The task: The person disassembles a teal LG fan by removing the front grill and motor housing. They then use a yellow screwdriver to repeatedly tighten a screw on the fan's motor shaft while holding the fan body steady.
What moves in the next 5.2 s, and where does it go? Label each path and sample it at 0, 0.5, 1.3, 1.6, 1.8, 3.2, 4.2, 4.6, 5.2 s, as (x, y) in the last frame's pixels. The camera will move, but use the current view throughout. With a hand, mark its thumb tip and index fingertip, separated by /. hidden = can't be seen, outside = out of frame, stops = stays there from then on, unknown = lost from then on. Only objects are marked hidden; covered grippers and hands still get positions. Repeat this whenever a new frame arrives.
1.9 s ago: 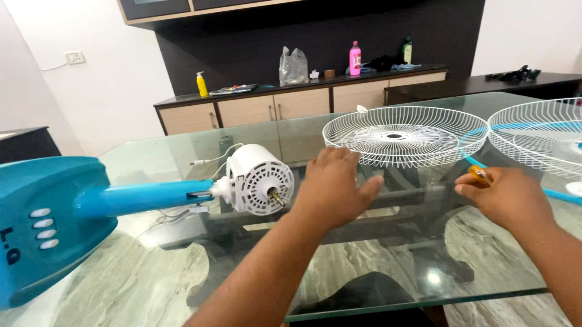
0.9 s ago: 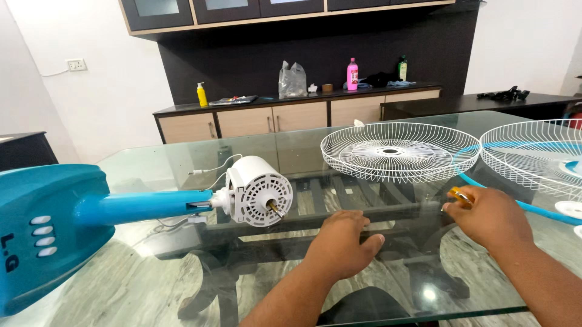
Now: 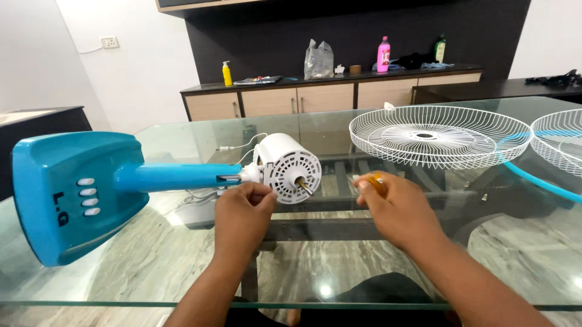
teal LG fan body with white motor: (153, 178) (154, 183) (165, 167) (158, 173) (142, 182) (153, 175) stops
yellow screwdriver: (371, 182) (316, 187) (319, 155) (330, 165) (341, 183) (330, 193) (323, 194) (324, 195) (325, 200)
left hand: (272, 195)/(269, 196) (268, 196)/(244, 199) (269, 160)/(270, 153) (277, 163)/(272, 154) (276, 161)/(259, 155) (272, 155)/(282, 158) stops
right hand: (363, 183)/(357, 187) (304, 191)/(315, 210) (295, 151)/(302, 173) (309, 157)/(302, 183) (356, 154)/(323, 179) (321, 178)/(316, 193) (312, 188)/(317, 200) (311, 190)/(313, 199) (313, 199)/(316, 199)

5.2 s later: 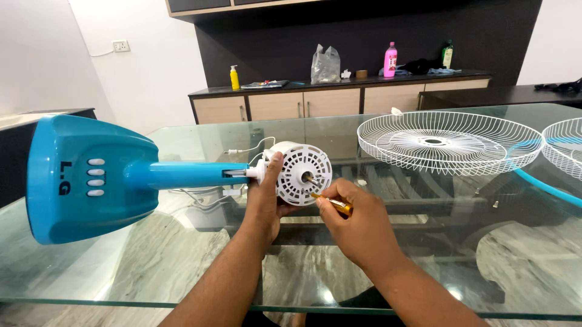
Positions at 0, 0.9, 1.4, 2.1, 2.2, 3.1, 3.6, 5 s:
right hand: (320, 201)/(323, 201) (315, 206)/(321, 204) (315, 199)/(331, 213) (322, 196)/(332, 214) (319, 196)/(329, 208) (321, 198)/(329, 199) (322, 204)/(324, 199) (323, 200)/(329, 198)

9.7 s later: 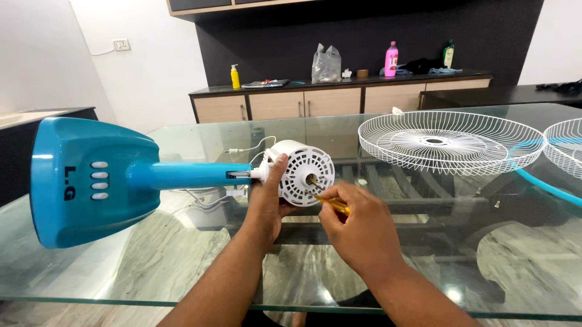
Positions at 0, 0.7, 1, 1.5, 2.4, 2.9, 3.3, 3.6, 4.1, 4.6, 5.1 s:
right hand: (324, 206)/(326, 195) (325, 206)/(338, 196) (326, 210)/(333, 202) (323, 198)/(332, 202) (313, 205)/(326, 206) (324, 204)/(333, 205) (327, 203)/(332, 202) (329, 199)/(334, 199) (328, 197)/(332, 196) (327, 198)/(331, 190) (333, 196)/(336, 190)

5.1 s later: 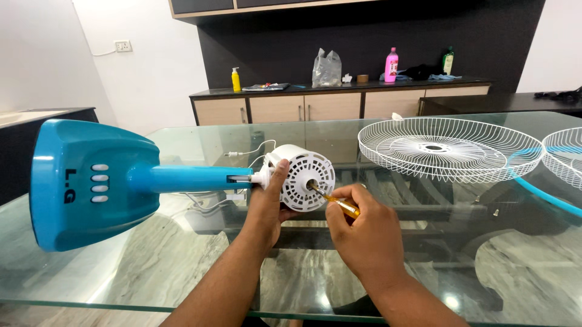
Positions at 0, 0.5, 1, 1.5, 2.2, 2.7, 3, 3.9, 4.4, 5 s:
yellow screwdriver: (339, 203) (337, 207) (332, 209) (334, 207) (333, 207) (330, 204) (330, 204) (331, 205) (329, 221) (341, 228)
right hand: (334, 202)/(336, 197) (331, 204)/(335, 200) (323, 211)/(328, 205) (326, 207)/(330, 203) (323, 209)/(327, 205) (320, 207)/(327, 200) (320, 207)/(328, 200) (321, 206)/(327, 200) (317, 242)/(319, 239) (335, 256)/(340, 249)

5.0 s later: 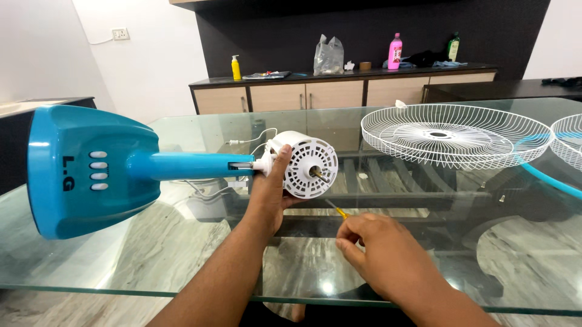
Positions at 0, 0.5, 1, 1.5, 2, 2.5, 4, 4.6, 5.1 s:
yellow screwdriver: (344, 215) (430, 185) (533, 170) (510, 183) (503, 183) (518, 173) (346, 183) stops
left hand: (287, 149)/(291, 151) (286, 148)/(291, 149) (286, 148)/(290, 150) (288, 150)/(291, 151) (285, 148)/(289, 152) (285, 147)/(289, 151) (272, 145)/(278, 155) stops
right hand: (337, 243)/(342, 236) (432, 206)/(420, 195) (508, 193)/(517, 191) (497, 204)/(503, 206) (483, 200)/(491, 202) (483, 192)/(501, 194) (334, 181)/(342, 182) (331, 175)/(337, 184) (330, 178)/(337, 184)

